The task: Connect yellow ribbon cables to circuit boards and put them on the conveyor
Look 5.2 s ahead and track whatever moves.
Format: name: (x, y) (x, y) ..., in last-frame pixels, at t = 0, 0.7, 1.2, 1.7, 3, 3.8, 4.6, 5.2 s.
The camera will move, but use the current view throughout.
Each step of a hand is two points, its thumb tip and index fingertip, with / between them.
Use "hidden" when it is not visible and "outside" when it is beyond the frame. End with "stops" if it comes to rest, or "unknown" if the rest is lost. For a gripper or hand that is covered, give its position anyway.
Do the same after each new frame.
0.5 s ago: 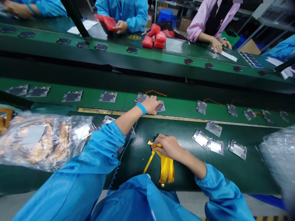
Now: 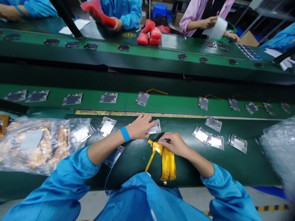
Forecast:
grey circuit board: (154, 127) (157, 128) (156, 127) (156, 125) (154, 128) (170, 104) stops
grey circuit board: (109, 98) (109, 98) (109, 98) (109, 98) (109, 98) (135, 100) (144, 121) (151, 125)
yellow ribbon cable: (165, 153) (172, 139) (170, 138) (170, 137) (169, 135) (176, 92) stops
yellow ribbon cable: hidden hidden hidden hidden hidden hidden (161, 149) (168, 141)
small dark pick tool: (167, 141) (171, 127) (169, 128) (168, 126) (167, 122) (172, 124) (163, 143) (174, 131)
left hand: (148, 133)/(155, 124) (154, 132)/(159, 127) (154, 132)/(156, 129) (155, 132)/(160, 129) (150, 132)/(154, 127) (136, 107)/(140, 97) (144, 118)/(152, 112) (147, 129)/(149, 120)
right hand: (159, 142)/(158, 143) (166, 128)/(165, 127) (165, 129)/(163, 128) (164, 128)/(164, 129) (167, 121)/(168, 124) (167, 126)/(168, 128) (158, 145)/(157, 144) (167, 133)/(168, 132)

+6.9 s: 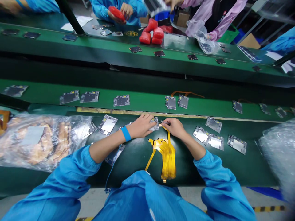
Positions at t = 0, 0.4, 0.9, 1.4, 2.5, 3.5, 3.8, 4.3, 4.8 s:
grey circuit board: (154, 124) (154, 124) (153, 124) (154, 124) (181, 100) stops
grey circuit board: (122, 101) (122, 101) (122, 101) (122, 101) (139, 102) (158, 127) stops
yellow ribbon cable: (169, 135) (167, 135) (167, 135) (169, 135) (189, 84) stops
yellow ribbon cable: hidden hidden hidden hidden (162, 152) (165, 149) (170, 141) (169, 138) (170, 138)
small dark pick tool: (165, 123) (164, 122) hidden hidden (160, 143) (167, 138) (167, 129) (163, 126) hidden
left hand: (152, 131)/(154, 125) (152, 131)/(158, 125) (154, 130)/(159, 127) (152, 130)/(159, 126) (139, 107)/(142, 99) (151, 132)/(156, 129) (151, 131)/(153, 130) stops
right hand: (162, 124)/(162, 126) (161, 124)/(161, 126) (161, 121)/(162, 126) (161, 124)/(161, 124) (157, 146)/(158, 144) (159, 140)/(158, 140) (161, 131)/(161, 131) (161, 126)/(159, 127) (161, 127)/(160, 128)

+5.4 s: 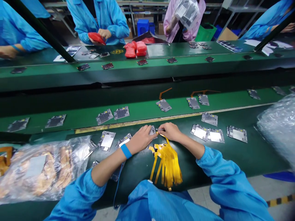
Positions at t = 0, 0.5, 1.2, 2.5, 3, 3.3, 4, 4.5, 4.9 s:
grey circuit board: (152, 131) (152, 131) (152, 123) (184, 104) stops
grey circuit board: (121, 113) (121, 113) (121, 113) (149, 129) (150, 129) stops
yellow ribbon cable: (167, 141) (168, 143) (166, 123) (186, 94) stops
yellow ribbon cable: hidden hidden hidden (154, 155) (167, 141) stops
small dark pick tool: hidden hidden (169, 124) (169, 142) (167, 128) (162, 127) hidden hidden hidden
left hand: (152, 138)/(158, 134) (153, 137)/(156, 134) (152, 127)/(152, 120) (150, 133)/(154, 126) (150, 135)/(155, 131) (150, 134)/(153, 131) (152, 136)/(155, 132) (152, 135)/(158, 132) (152, 136)/(157, 132)
right hand: (159, 132)/(159, 133) (158, 131)/(157, 132) (169, 124)/(169, 126) (160, 147)/(163, 147) (162, 129)/(162, 130) (159, 129)/(161, 131) (159, 128)/(159, 129) stops

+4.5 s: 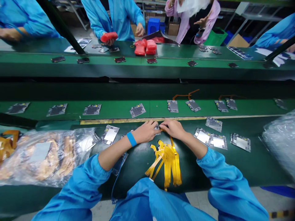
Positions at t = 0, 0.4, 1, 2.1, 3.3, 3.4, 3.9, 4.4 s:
grey circuit board: (156, 128) (158, 129) (164, 118) (174, 107) stops
grey circuit board: (137, 110) (137, 110) (137, 110) (156, 129) stops
yellow ribbon cable: (171, 139) (173, 139) (180, 116) (182, 96) stops
yellow ribbon cable: hidden hidden hidden (169, 154) (169, 141) stops
small dark pick tool: hidden hidden (176, 125) (165, 143) (165, 130) stops
left hand: (154, 134)/(160, 131) (154, 135)/(160, 132) (158, 123)/(161, 109) (151, 134)/(156, 126) (152, 136)/(153, 133) stops
right hand: (160, 126)/(160, 128) (160, 128)/(161, 129) (177, 125)/(175, 128) (161, 146)/(160, 147) (162, 130)/(162, 132) stops

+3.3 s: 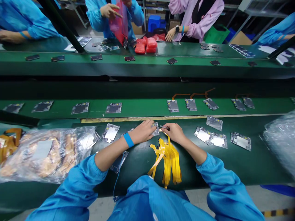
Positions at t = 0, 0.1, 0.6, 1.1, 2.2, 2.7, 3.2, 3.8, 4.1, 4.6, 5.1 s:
grey circuit board: (155, 129) (155, 129) (155, 129) (155, 129) (154, 127) (156, 113) (156, 105) stops
grey circuit board: (114, 108) (114, 108) (114, 108) (114, 108) (114, 108) (114, 108) (135, 107) (156, 126) (157, 130) stops
yellow ribbon cable: (169, 139) (169, 139) (168, 139) (168, 139) (168, 140) (169, 107) (165, 92) stops
yellow ribbon cable: hidden hidden hidden hidden hidden hidden (165, 151) (170, 146) (173, 143) (171, 140) (171, 140)
small dark pick tool: (165, 128) (165, 128) (165, 128) (165, 128) hidden (171, 123) (165, 140) (172, 134) (172, 130) (168, 127) (167, 128)
left hand: (152, 134)/(153, 131) (153, 134)/(153, 131) (152, 135)/(153, 131) (153, 134)/(154, 132) (155, 134)/(159, 131) (155, 118)/(157, 106) (132, 112)/(139, 105) (152, 132)/(157, 123) (153, 136)/(160, 130) (153, 135)/(158, 132) (153, 135)/(156, 132)
right hand: (162, 129)/(162, 130) (163, 129)/(162, 130) (162, 129)/(162, 130) (162, 129)/(161, 131) (160, 129)/(161, 130) (171, 123)/(170, 126) (161, 144)/(164, 141) (166, 135)/(166, 138) (167, 132)/(167, 133) (165, 130)/(165, 131) (165, 129)/(164, 131)

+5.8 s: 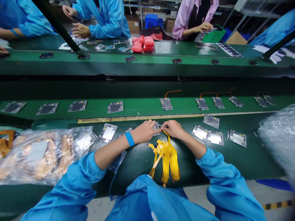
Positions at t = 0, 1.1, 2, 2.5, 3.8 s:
grey circuit board: (156, 128) (155, 127) (151, 101) stops
grey circuit board: (115, 107) (115, 107) (130, 107) (150, 120) (155, 129)
yellow ribbon cable: (169, 139) (169, 135) (162, 92) stops
yellow ribbon cable: hidden hidden (164, 152) (164, 150) (164, 146)
small dark pick tool: hidden (167, 122) (163, 141) (168, 139) (168, 135)
left hand: (152, 134)/(160, 131) (152, 133)/(162, 125) (130, 110)/(135, 103) (148, 125)/(153, 117) (152, 133)/(155, 130)
right hand: (162, 128)/(161, 130) (167, 122)/(167, 124) (161, 144)/(162, 144) (163, 141)/(164, 143) (163, 137)/(164, 138)

